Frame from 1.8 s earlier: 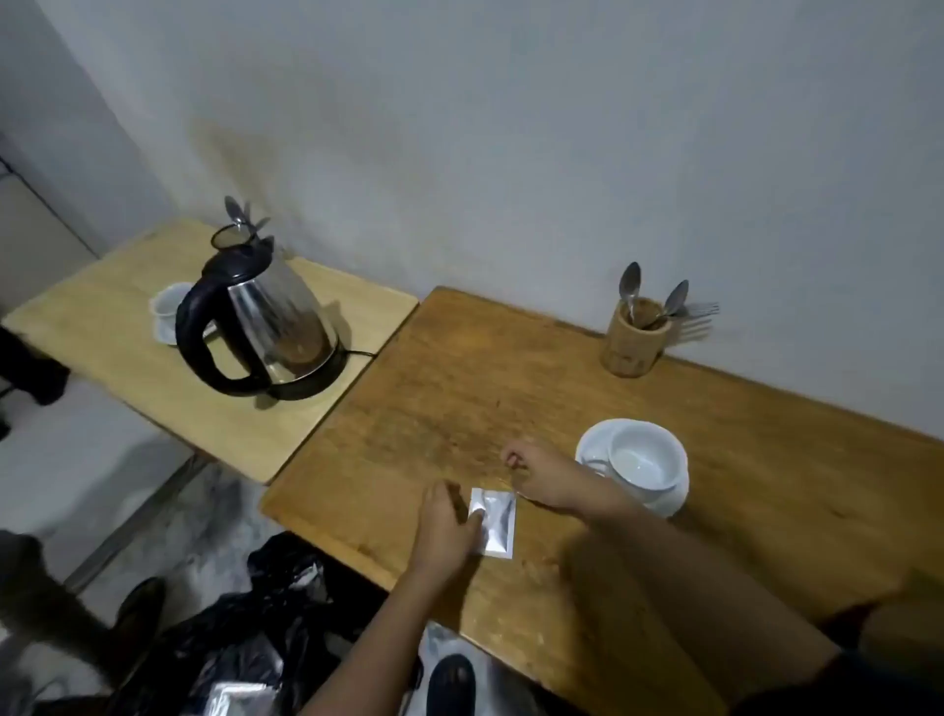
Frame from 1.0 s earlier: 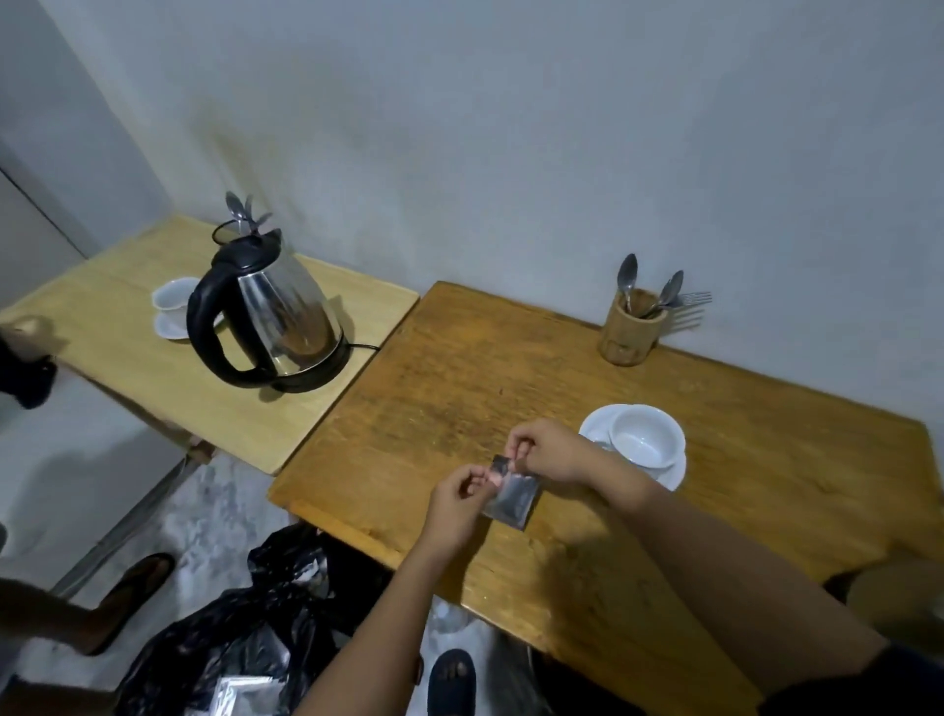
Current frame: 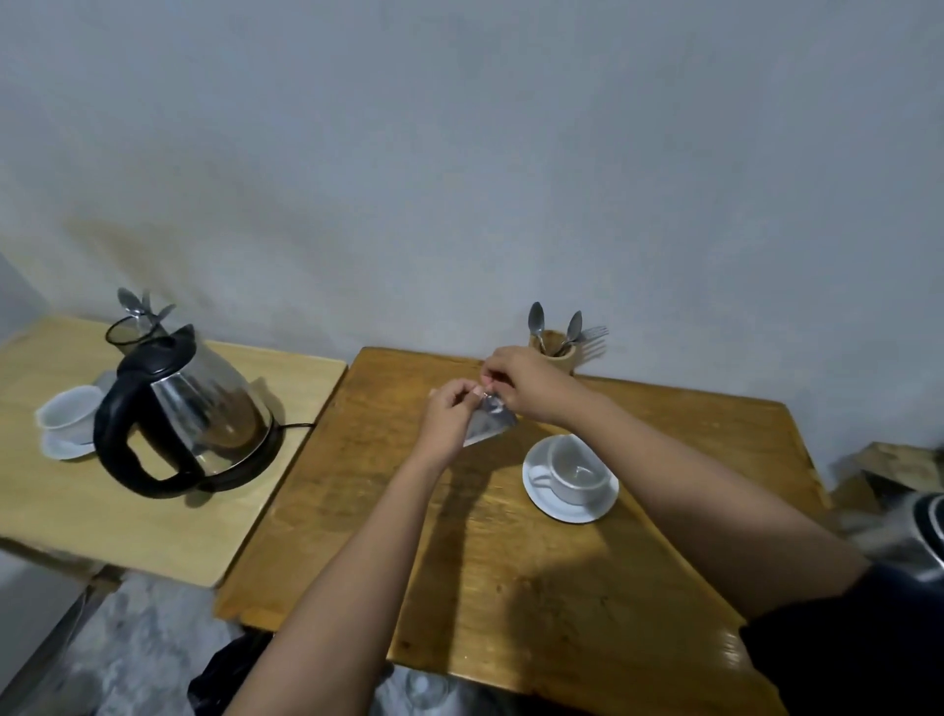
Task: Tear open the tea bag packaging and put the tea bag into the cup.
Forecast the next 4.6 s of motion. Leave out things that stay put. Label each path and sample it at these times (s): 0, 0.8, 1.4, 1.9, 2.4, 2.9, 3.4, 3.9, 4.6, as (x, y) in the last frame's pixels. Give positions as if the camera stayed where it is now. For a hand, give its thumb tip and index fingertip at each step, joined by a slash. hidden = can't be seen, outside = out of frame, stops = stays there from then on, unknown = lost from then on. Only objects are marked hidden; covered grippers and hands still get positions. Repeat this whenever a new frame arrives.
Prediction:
silver foil sachet: (488, 419) (407, 390) (379, 444) (493, 418) (602, 414) (606, 415) (620, 434) (609, 453) (588, 451)
left hand: (484, 389)/(493, 401) (397, 365)/(403, 379) (364, 422)/(374, 422) (479, 392)/(484, 388) (581, 392)/(585, 390) (583, 399)/(585, 398) (554, 484)/(553, 465) (546, 470)/(548, 460) (545, 471)/(549, 462)
right hand: (495, 384)/(488, 393) (450, 409)/(441, 416) (470, 516)/(459, 517) (494, 446)/(499, 436) (610, 429)/(610, 429) (610, 422)/(609, 419) (628, 433)/(629, 430) (615, 444)/(617, 439) (600, 444)/(586, 435)

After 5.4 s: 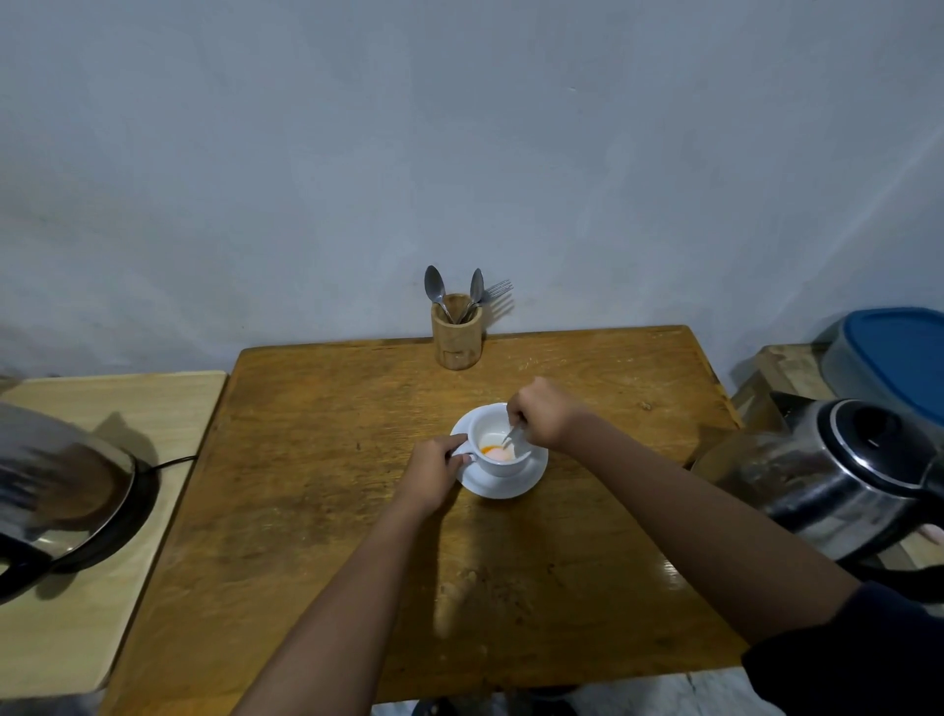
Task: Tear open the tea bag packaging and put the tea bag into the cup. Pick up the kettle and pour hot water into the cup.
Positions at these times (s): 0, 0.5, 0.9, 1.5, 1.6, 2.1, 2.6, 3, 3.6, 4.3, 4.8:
silver foil sachet: (516, 431) (526, 437) (469, 412) (385, 566) (385, 577) (386, 576) (387, 579) (406, 595) stops
steel electric kettle with black handle: (816, 481) (816, 481) (816, 481) (816, 481) (816, 481) (816, 481) (816, 481) (816, 481) (793, 492) (774, 466) (682, 403)
left hand: (468, 453)/(466, 431) (469, 454)/(461, 431) (438, 409)/(456, 430) (367, 568)/(370, 576) (363, 579)/(368, 588) (364, 579)/(357, 552) (365, 585)/(365, 569) (422, 494)/(416, 486) (466, 445)/(469, 447) (481, 449)/(470, 442) (471, 446)/(471, 447)
right hand: (531, 422)/(517, 428) (545, 427)/(540, 429) (488, 422)/(486, 417) (395, 573)/(406, 563) (395, 586)/(401, 569) (399, 578)/(392, 546) (431, 580)/(417, 549) (652, 451)/(639, 435) outside outside (744, 288)/(770, 329)

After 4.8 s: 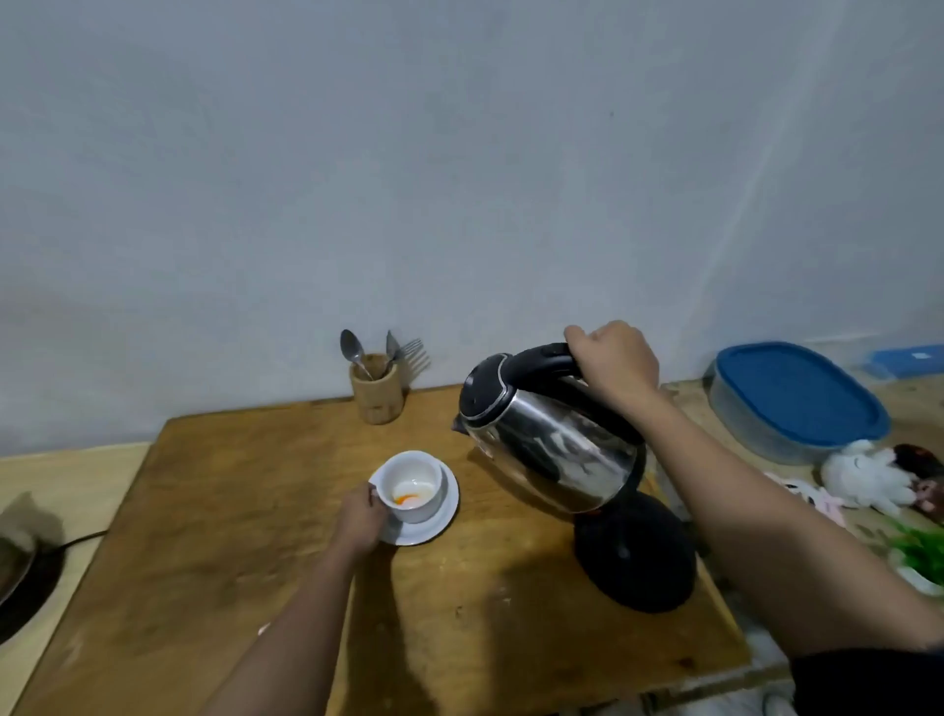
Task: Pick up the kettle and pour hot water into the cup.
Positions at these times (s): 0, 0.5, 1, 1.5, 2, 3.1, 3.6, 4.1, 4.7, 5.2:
steel electric kettle with black handle: (553, 435) (491, 434) (481, 435) (487, 435) (499, 434) (506, 428) (503, 429) (505, 432) (502, 439) (500, 438)
right hand: (575, 332)/(594, 364) (463, 343)/(486, 364) (436, 352)/(459, 376) (442, 351)/(462, 375) (449, 348)/(472, 375) (451, 352)/(472, 376) (450, 351)/(473, 378) (454, 351)/(475, 378) (450, 358)/(470, 384) (447, 359)/(468, 386)

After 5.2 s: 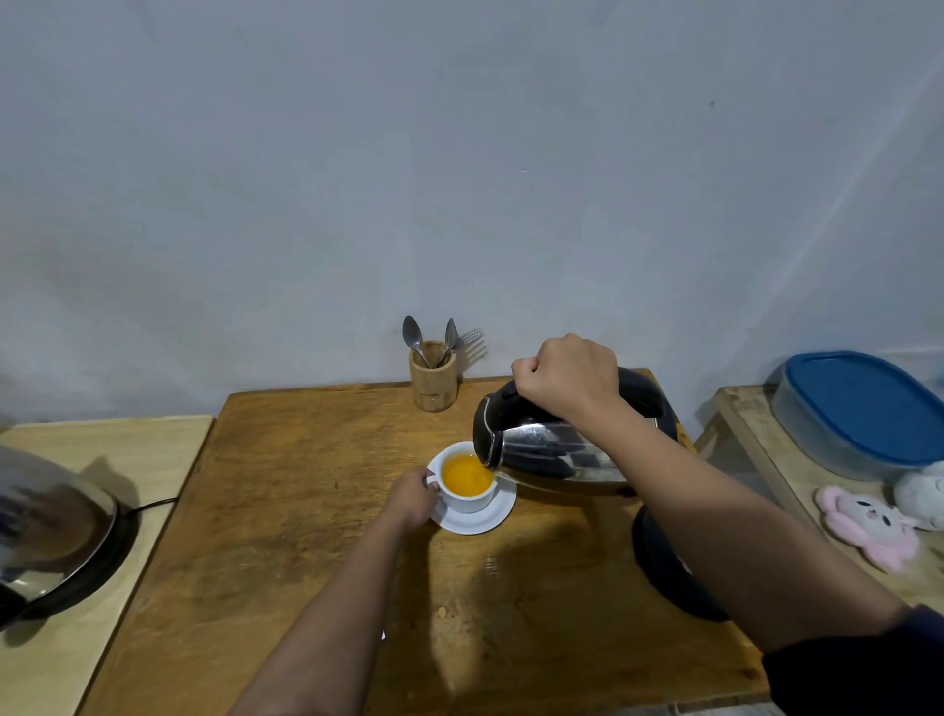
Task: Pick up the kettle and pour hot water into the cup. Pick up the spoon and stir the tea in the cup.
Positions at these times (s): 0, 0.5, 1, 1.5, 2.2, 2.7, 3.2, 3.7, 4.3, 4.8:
steel electric kettle with black handle: (569, 435) (570, 435) (571, 441) (613, 457) (731, 501) (747, 511) (758, 526) (761, 530) (740, 513) (740, 513)
right hand: (530, 354)/(554, 383) (524, 357)/(550, 386) (552, 355)/(577, 386) (692, 367)/(687, 409) (871, 481)/(854, 504) (903, 509)/(882, 527) (927, 532)/(915, 551) (893, 506)/(868, 502) (649, 334)/(633, 332) (434, 360)/(424, 367)

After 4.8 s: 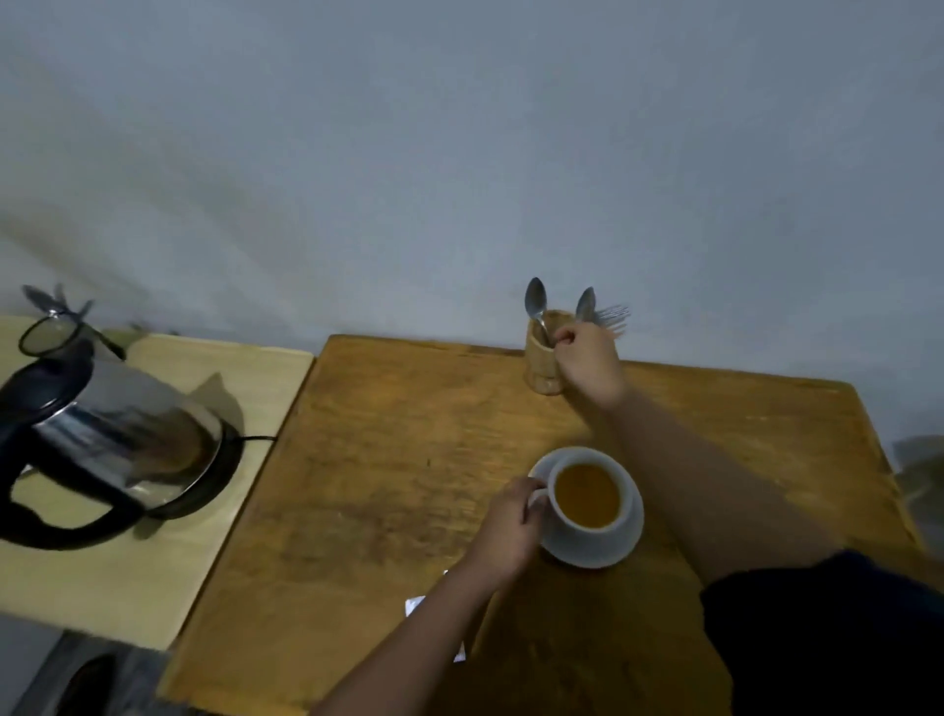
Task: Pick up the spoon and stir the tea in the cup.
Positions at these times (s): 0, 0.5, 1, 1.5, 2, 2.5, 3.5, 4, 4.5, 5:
metal spoon: (538, 310) (539, 313) (561, 261) (649, 477) (611, 499) (596, 481) (604, 487) (592, 480) (605, 499) (601, 478)
right hand: (565, 342)/(550, 347) (554, 316)/(563, 327) (566, 277)/(564, 279) (696, 466)/(685, 483) (615, 474)/(612, 472) (592, 474)/(584, 477) (591, 470)/(592, 475) (583, 463)/(580, 470) (596, 478)/(593, 485) (604, 461)/(598, 463)

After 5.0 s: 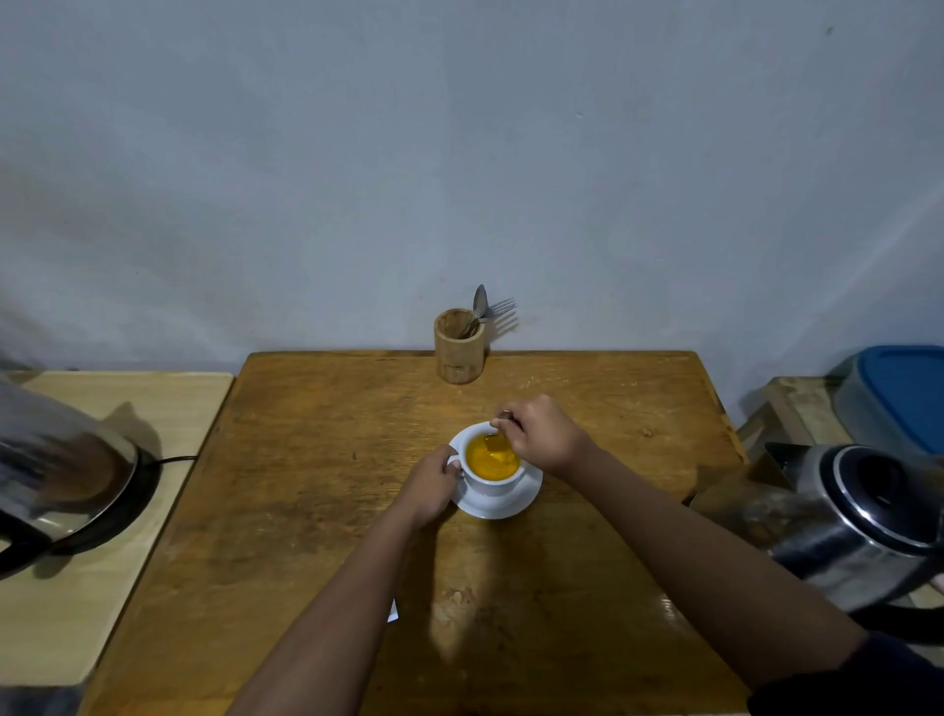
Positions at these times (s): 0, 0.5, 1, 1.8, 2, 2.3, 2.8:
metal spoon: (496, 433) (490, 452) (501, 441) (525, 416) (542, 412) (584, 421) (587, 498)
right hand: (495, 417)/(494, 423) (485, 430)/(489, 445) (498, 425)/(497, 428) (526, 395)/(521, 403) (569, 380)/(561, 390) (632, 424)/(627, 426) (596, 531)/(598, 524)

